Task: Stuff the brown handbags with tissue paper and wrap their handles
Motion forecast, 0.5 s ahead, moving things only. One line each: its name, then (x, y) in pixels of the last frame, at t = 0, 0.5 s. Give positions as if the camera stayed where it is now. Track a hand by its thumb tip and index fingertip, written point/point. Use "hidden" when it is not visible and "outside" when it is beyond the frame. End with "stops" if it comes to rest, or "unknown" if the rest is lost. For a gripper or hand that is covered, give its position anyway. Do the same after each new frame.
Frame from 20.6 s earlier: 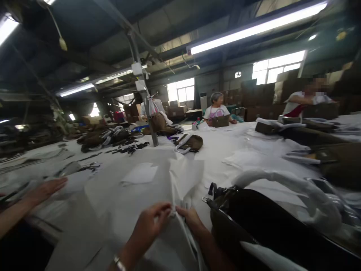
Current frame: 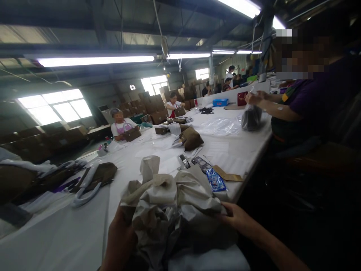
right hand: (215, 215)/(208, 205) (210, 205)/(212, 182)

